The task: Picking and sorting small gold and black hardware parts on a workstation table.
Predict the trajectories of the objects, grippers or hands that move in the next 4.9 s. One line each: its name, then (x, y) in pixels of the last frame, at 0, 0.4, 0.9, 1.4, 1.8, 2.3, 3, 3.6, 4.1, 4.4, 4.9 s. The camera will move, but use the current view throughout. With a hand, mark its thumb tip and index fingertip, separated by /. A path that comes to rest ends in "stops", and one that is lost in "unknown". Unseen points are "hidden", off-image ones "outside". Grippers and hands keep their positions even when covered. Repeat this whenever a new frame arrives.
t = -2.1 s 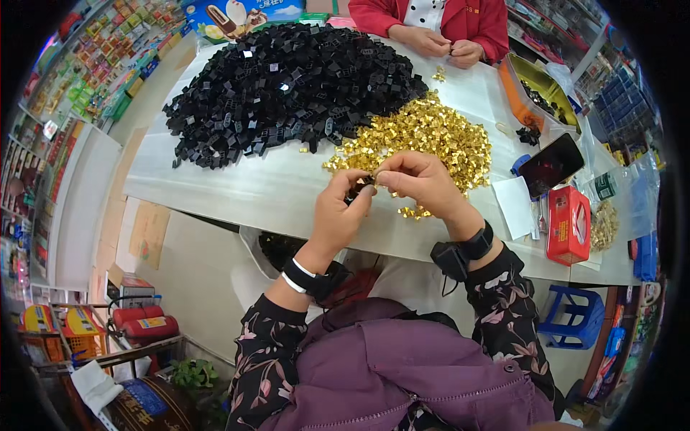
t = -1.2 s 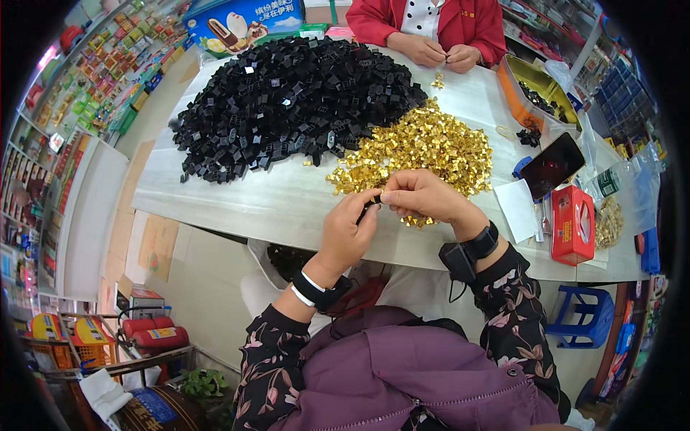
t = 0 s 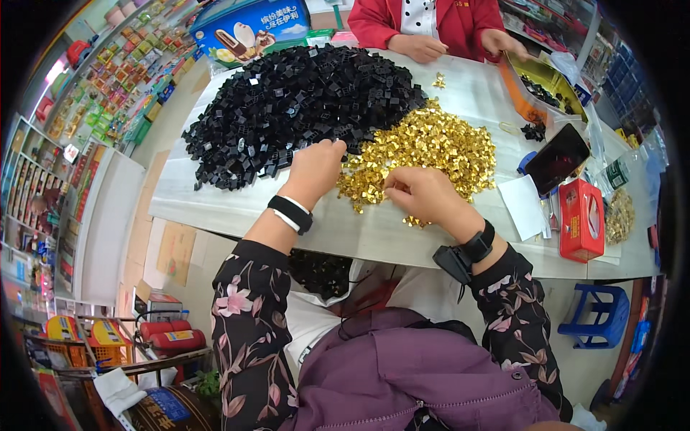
small black plastic housing: hidden (350, 172) (375, 202) (374, 209) (374, 202) (367, 199) (359, 199) (367, 199) (373, 202) (374, 202) (377, 207)
left hand: (340, 158)/(337, 152) (351, 177)/(353, 175) (377, 206)/(379, 195) (366, 204)/(377, 195) (375, 209)/(379, 194) (370, 207)/(374, 191) (374, 203)/(368, 192) (375, 204)/(373, 191) (375, 207)/(375, 191) (374, 209)/(376, 193) (375, 213)/(379, 197)
right hand: (393, 193)/(394, 190) (393, 179)/(389, 176) (381, 193)/(373, 189) (380, 199)/(370, 195) (383, 198)/(385, 200) (384, 196)/(386, 198) (389, 192)/(389, 189) (382, 201)/(383, 203) (384, 194)/(382, 196) (384, 197)/(384, 204) (385, 202)/(390, 207)

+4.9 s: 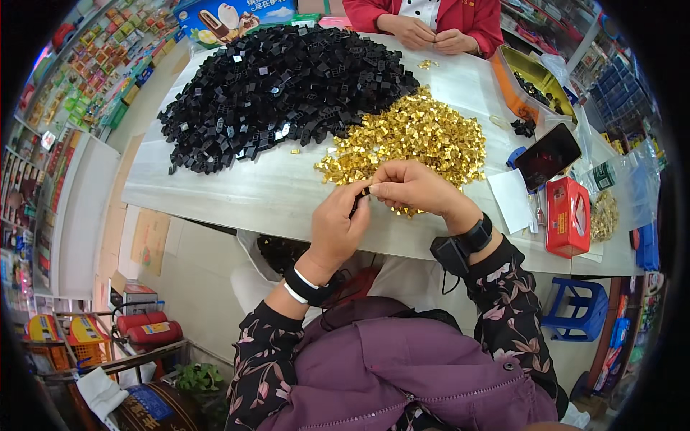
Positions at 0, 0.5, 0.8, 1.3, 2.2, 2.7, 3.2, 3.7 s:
small black plastic housing: (363, 193) (347, 183) (341, 179) hidden hidden hidden hidden hidden
small black plastic housing: hidden hidden hidden (336, 128) (348, 164) (351, 188) (351, 191) (331, 176)
left hand: (361, 199)/(366, 182) (347, 188)/(354, 177) (339, 182)/(348, 172) (335, 131)/(330, 124) (353, 170)/(343, 160) (355, 196)/(354, 180) (354, 198)/(354, 185) (336, 179)/(331, 166)
right hand: (373, 188)/(377, 193) (369, 192)/(369, 191) (373, 199)/(372, 192) (372, 185)/(372, 180) (381, 163)/(377, 164) (365, 185)/(367, 190) (363, 187)/(368, 193) (377, 193)/(380, 184)

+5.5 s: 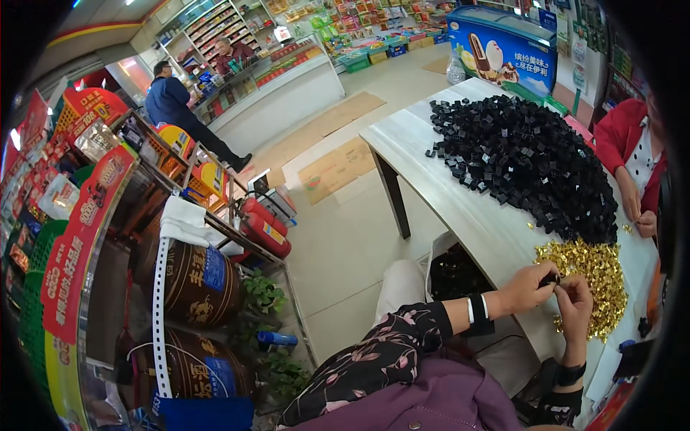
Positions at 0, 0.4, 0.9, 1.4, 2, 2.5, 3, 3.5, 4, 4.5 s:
left hand: (551, 285)/(554, 275) (551, 292)/(555, 281) (549, 297)/(554, 285) (490, 293)/(491, 296) (504, 289)/(507, 280) (539, 222)/(539, 215) (552, 282)/(557, 274) (545, 281)/(548, 273) (544, 283)/(548, 276) (544, 288)/(550, 280)
right hand: (564, 287)/(566, 285) (563, 287)/(564, 290) (559, 289)/(560, 297) (546, 294)/(553, 281) (549, 291)/(552, 287) (556, 293)/(561, 291) (559, 296)/(563, 295) (555, 291)/(558, 289) (553, 294)/(556, 291) (559, 281)/(555, 280)

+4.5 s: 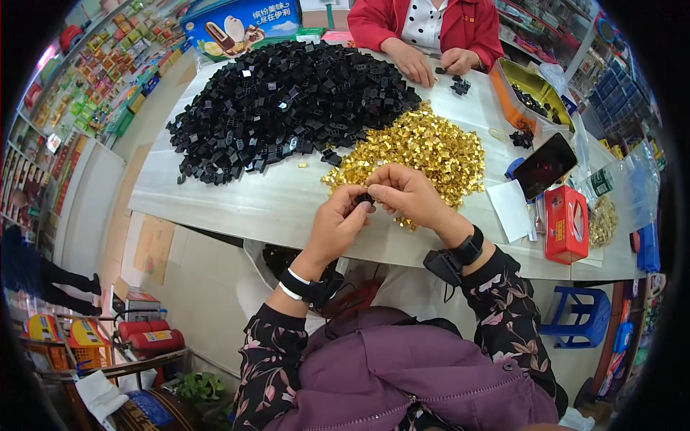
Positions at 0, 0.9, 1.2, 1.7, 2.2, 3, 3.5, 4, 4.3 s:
small black plastic housing: (364, 199) (375, 208) (366, 200) (364, 199) (339, 192) (360, 198) stops
left hand: (366, 205)/(367, 193) (377, 215)/(380, 203) (367, 207)/(370, 192) (365, 209)/(368, 191) (351, 197)/(346, 179) (368, 203)/(368, 189) (369, 207)/(371, 191) stops
right hand: (374, 189)/(371, 190) (372, 182)/(371, 177) (380, 189)/(380, 194) (375, 194)/(378, 200) (387, 199)/(389, 191) (372, 194)/(367, 188) (381, 192)/(374, 190) (376, 196)/(381, 200) (373, 195)/(380, 203)

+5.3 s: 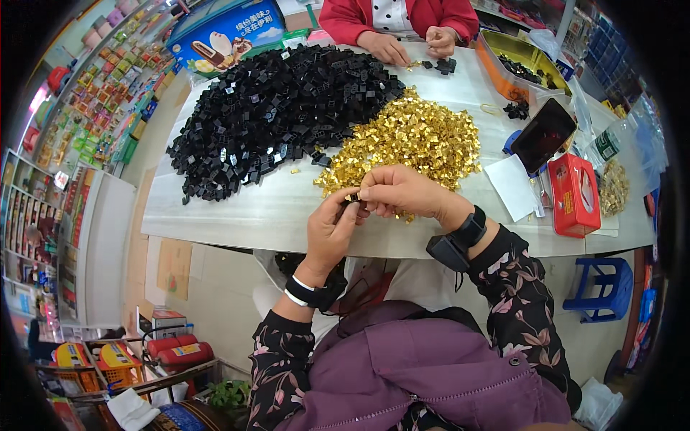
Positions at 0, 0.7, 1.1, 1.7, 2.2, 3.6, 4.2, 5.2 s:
small black plastic housing: (321, 159) (321, 159) (321, 159) (321, 159) (321, 159) (318, 158) (352, 192) (340, 186)
small gold metal clip: hidden hidden hidden hidden hidden hidden (360, 186) (345, 179)
left hand: (355, 206)/(358, 191) (355, 205)/(357, 190) (354, 207)/(360, 192) (358, 207)/(361, 195) (359, 209)/(360, 192) (325, 164)/(319, 150) (359, 199)/(354, 187) (348, 192)/(348, 180)
right hand: (362, 192)/(365, 200) (362, 191)/(365, 198) (365, 190)/(368, 199) (366, 191)/(370, 199) (366, 196)/(372, 202) (379, 188)/(381, 182) (367, 185)/(367, 188) (375, 180)/(375, 178)

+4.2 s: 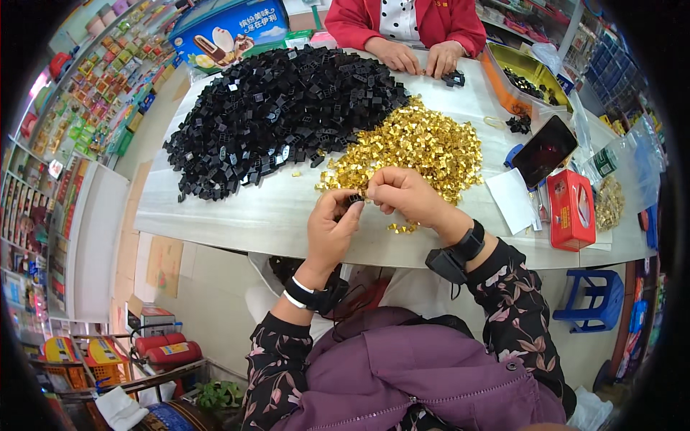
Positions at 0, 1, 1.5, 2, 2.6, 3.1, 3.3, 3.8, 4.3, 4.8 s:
small black plastic housing: (354, 199) (341, 192) (345, 201) (361, 199) (360, 201) hidden hidden hidden hidden hidden
small black plastic housing: hidden hidden hidden hidden hidden hidden hidden (326, 148) (364, 197) (365, 201)
small gold metal clip: (363, 194) (348, 186) (352, 201) hidden hidden hidden hidden hidden hidden hidden
left hand: (361, 206)/(356, 194) (350, 199)/(351, 187) (355, 200)/(351, 187) (365, 205)/(366, 190) (362, 208)/(364, 191) (327, 168)/(335, 166) (332, 145)/(329, 143) (330, 151)/(335, 144) (362, 202)/(366, 189) (359, 205)/(367, 195)
right hand: (371, 193)/(369, 196) (378, 188)/(378, 186) (383, 193)/(385, 185) (372, 194)/(376, 194) (372, 196)/(374, 202) (376, 197)/(380, 193) (381, 199)/(383, 190) (384, 184)/(381, 179) (373, 187)/(362, 184) (371, 189)/(360, 186)

